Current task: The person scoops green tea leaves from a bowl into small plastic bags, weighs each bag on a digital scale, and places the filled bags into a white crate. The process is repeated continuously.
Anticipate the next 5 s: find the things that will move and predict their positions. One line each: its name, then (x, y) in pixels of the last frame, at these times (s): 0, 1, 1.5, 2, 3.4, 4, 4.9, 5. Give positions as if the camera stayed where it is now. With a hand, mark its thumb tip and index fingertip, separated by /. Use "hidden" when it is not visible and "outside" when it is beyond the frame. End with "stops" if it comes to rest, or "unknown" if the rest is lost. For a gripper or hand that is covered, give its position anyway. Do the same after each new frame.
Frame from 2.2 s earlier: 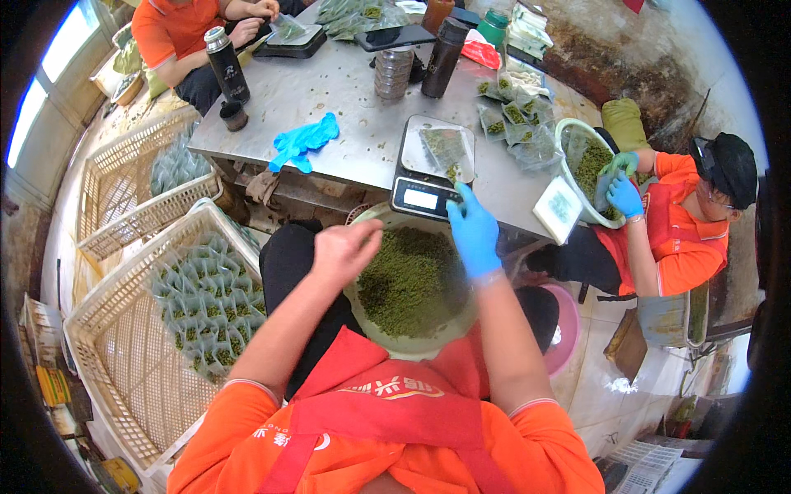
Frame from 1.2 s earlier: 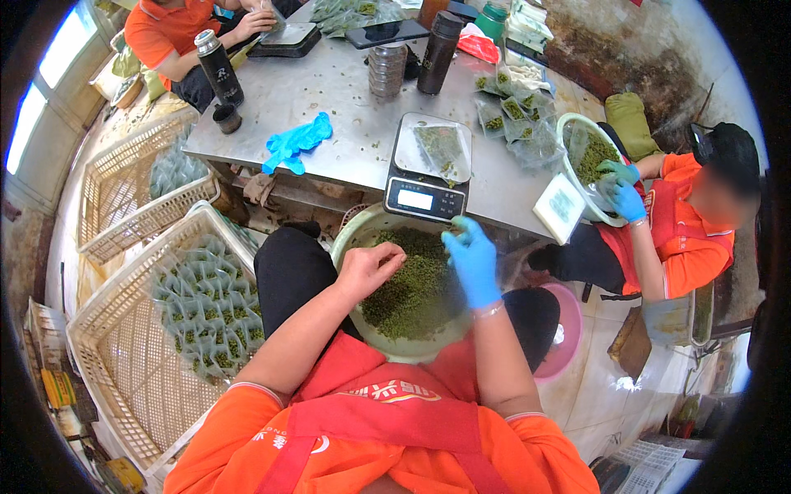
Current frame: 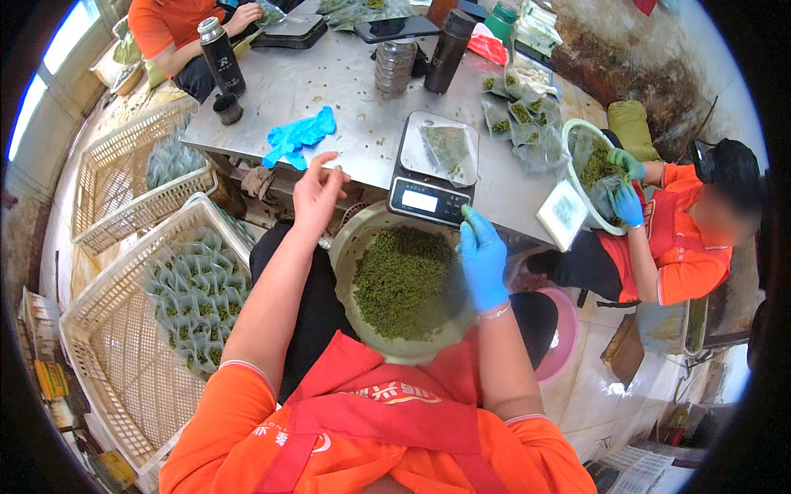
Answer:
small clear bag of green leaves: (445, 149) (384, 179) (365, 179) (363, 177) hidden hidden hidden hidden
small clear bag of green leaves: hidden hidden hidden (486, 112) (444, 155) stops
left hand: (339, 169)/(335, 155) (370, 205)/(366, 172) (367, 201)/(353, 177) (378, 190)/(347, 169) (137, 277)/(133, 272) (407, 292)/(409, 286) (405, 272)/(408, 256) (406, 275)/(410, 263)
right hand: (462, 224)/(464, 211) (380, 210)/(376, 198) (449, 159)/(446, 139) (503, 118)/(501, 108) (412, 299)/(419, 282) (422, 282)/(419, 278) (416, 264)/(418, 256) (417, 262)/(419, 254)

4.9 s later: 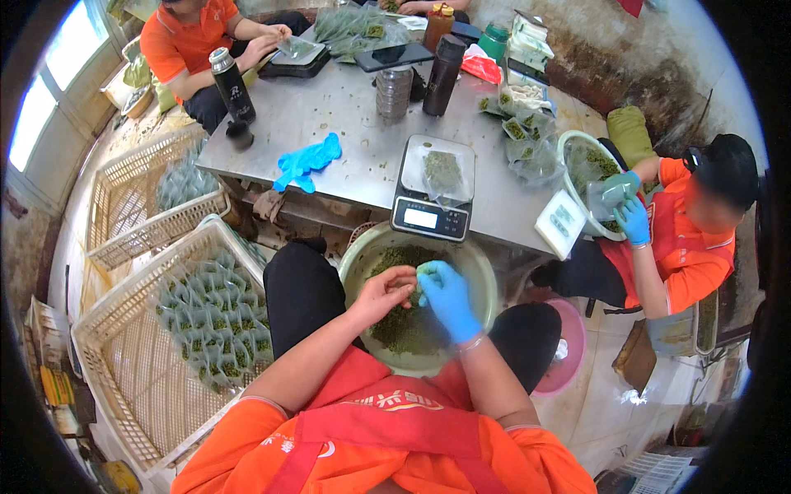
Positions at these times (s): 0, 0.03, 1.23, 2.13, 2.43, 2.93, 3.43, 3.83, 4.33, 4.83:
left hand: (409, 285)/(411, 271) (410, 288)/(414, 277) (407, 288)/(410, 287) (403, 290)/(406, 286) (402, 288)/(405, 285) (406, 293)/(408, 289) (407, 296)/(409, 289) (425, 240)/(447, 207) (428, 220)/(446, 188) (420, 218)/(441, 191)
right hand: (419, 278)/(421, 270) (420, 276)/(421, 268) (442, 225)/(448, 200) (443, 251)/(446, 249) (439, 233)/(446, 207) (442, 227)/(448, 196) (445, 225)/(451, 217) (442, 209)/(440, 223) (439, 208)/(446, 202) (440, 209)/(447, 209)

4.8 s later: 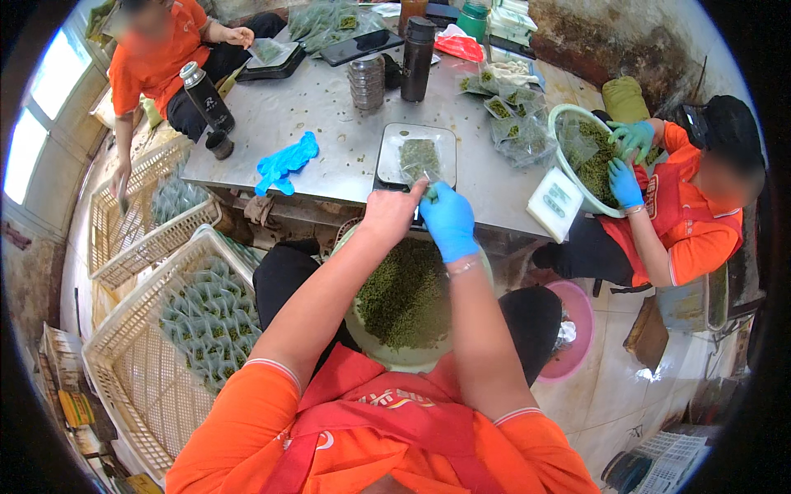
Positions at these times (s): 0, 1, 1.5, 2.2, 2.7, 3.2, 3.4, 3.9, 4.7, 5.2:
small clear bag of green leaves: (419, 161) (420, 164) (420, 164) (420, 164) (420, 164) (420, 162) (409, 151) (360, 197) (347, 199) (347, 200)
small clear bag of green leaves: hidden hidden hidden hidden hidden hidden hidden hidden (511, 134) (495, 132)
left hand: (404, 210)/(424, 180) (344, 212)/(346, 205) (377, 245)/(381, 232) (416, 214)/(429, 185) (410, 268)/(422, 251) (347, 207)/(347, 199) (363, 206)/(353, 187) (366, 220)/(353, 188) (357, 215)/(340, 193) (360, 211)/(336, 193)
right hand: (424, 199)/(431, 199) (427, 256)/(425, 248) (426, 210)/(432, 204) (442, 216)/(443, 214) (441, 256)/(439, 245) (423, 204)/(426, 182) (406, 180)/(411, 171) (367, 220)/(359, 207) (453, 175)/(445, 153) (521, 126)/(514, 114)

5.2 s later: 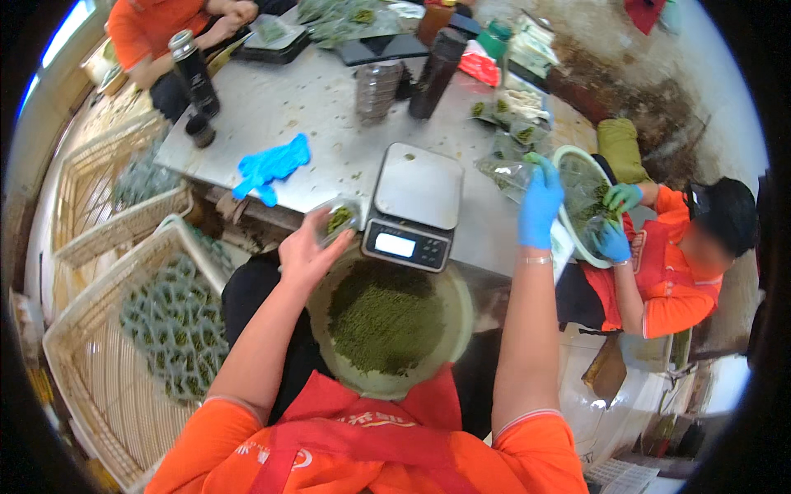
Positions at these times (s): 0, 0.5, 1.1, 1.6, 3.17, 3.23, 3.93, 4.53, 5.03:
small clear bag of green leaves: (337, 221) (163, 258) (124, 314) hidden hidden hidden hidden hidden hidden
small clear bag of green leaves: (508, 173) (424, 186) stops
small green sprig: hidden hidden hidden hidden (394, 307) (397, 306) (406, 298) (432, 221) (391, 305)
left hand: (350, 235)/(325, 209) (158, 268)/(156, 250) (122, 314)/(113, 313) (144, 280)/(130, 264) (391, 313)/(389, 311) (394, 317)/(391, 315) (376, 301)/(377, 295) (375, 293)/(376, 292) (385, 317)/(379, 306)
right hand: (535, 171)/(530, 157) (471, 257)/(470, 240) (415, 301)/(409, 289) (378, 345)/(381, 339) (405, 307)/(407, 297) (406, 306)/(407, 296) (433, 296)/(433, 292) (432, 239)/(441, 216) (398, 306)/(394, 290)

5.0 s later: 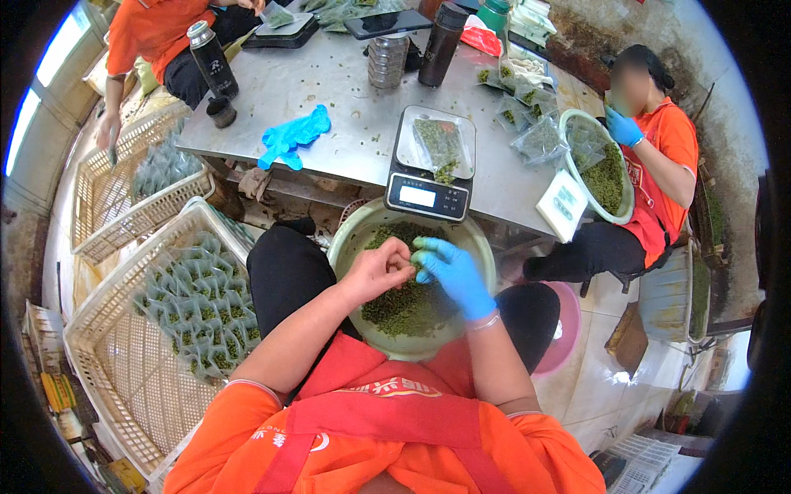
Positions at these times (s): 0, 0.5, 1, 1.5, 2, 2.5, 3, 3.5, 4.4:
small clear bag of green leaves: (438, 144) (438, 144) (438, 144) (438, 144) (438, 144) (436, 137) (373, 177) (367, 188) (362, 178)
small clear bag of green leaves: (512, 116) (512, 116) (512, 116) (512, 116) (512, 116) (512, 116) (512, 116) (512, 116) (459, 146)
small green sprig: (415, 258) (455, 194) (425, 255) hidden hidden hidden hidden hidden hidden
left hand: (410, 270)/(404, 261) (407, 274)/(410, 258) (414, 266)/(426, 244) (408, 264)/(408, 255) (391, 233)/(390, 219) (368, 189)/(366, 180) (369, 202)/(359, 171) (368, 206)/(356, 179) (368, 189)/(357, 178)
right hand: (422, 258)/(417, 244) (447, 194)/(455, 181) (423, 260)/(423, 256) (443, 256)/(439, 247) (453, 240)/(456, 222) (434, 163)/(438, 147) (376, 196)/(374, 192) (385, 205)/(373, 187) (477, 166)/(478, 141)

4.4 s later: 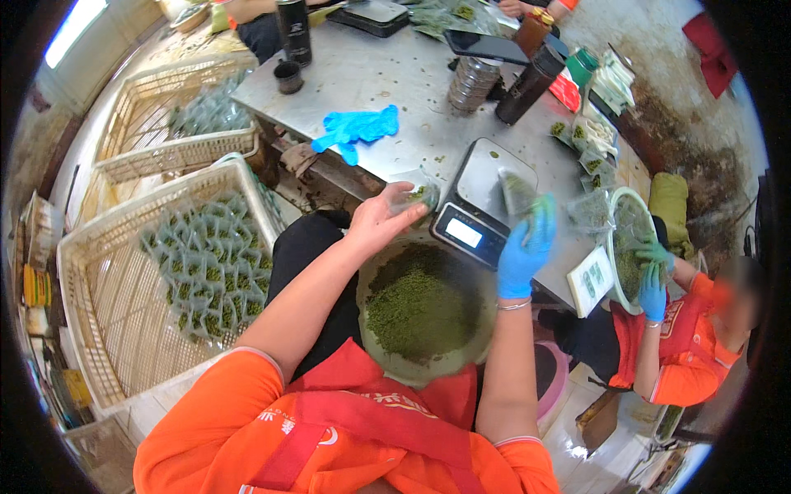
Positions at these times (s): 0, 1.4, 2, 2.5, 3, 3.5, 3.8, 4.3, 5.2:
small green sprig: hidden hidden hidden (494, 245) (440, 300) (433, 299) (454, 300) (504, 231) (503, 231)
left hand: (418, 210)/(409, 193) (225, 233)/(220, 217) (414, 317)/(412, 309) (418, 310)/(422, 297) (424, 310)/(431, 298) (418, 299)/(416, 300) (419, 285)/(418, 286) (423, 293)/(426, 291) (426, 317)/(428, 306)
right hand: (530, 222)/(540, 199) (408, 320)/(416, 312) (486, 270)/(495, 246) (480, 272)/(487, 262) (439, 307)/(447, 300) (442, 309)/(449, 305) (460, 309)/(466, 305) (466, 300)/(473, 281) (482, 257)/(489, 245)

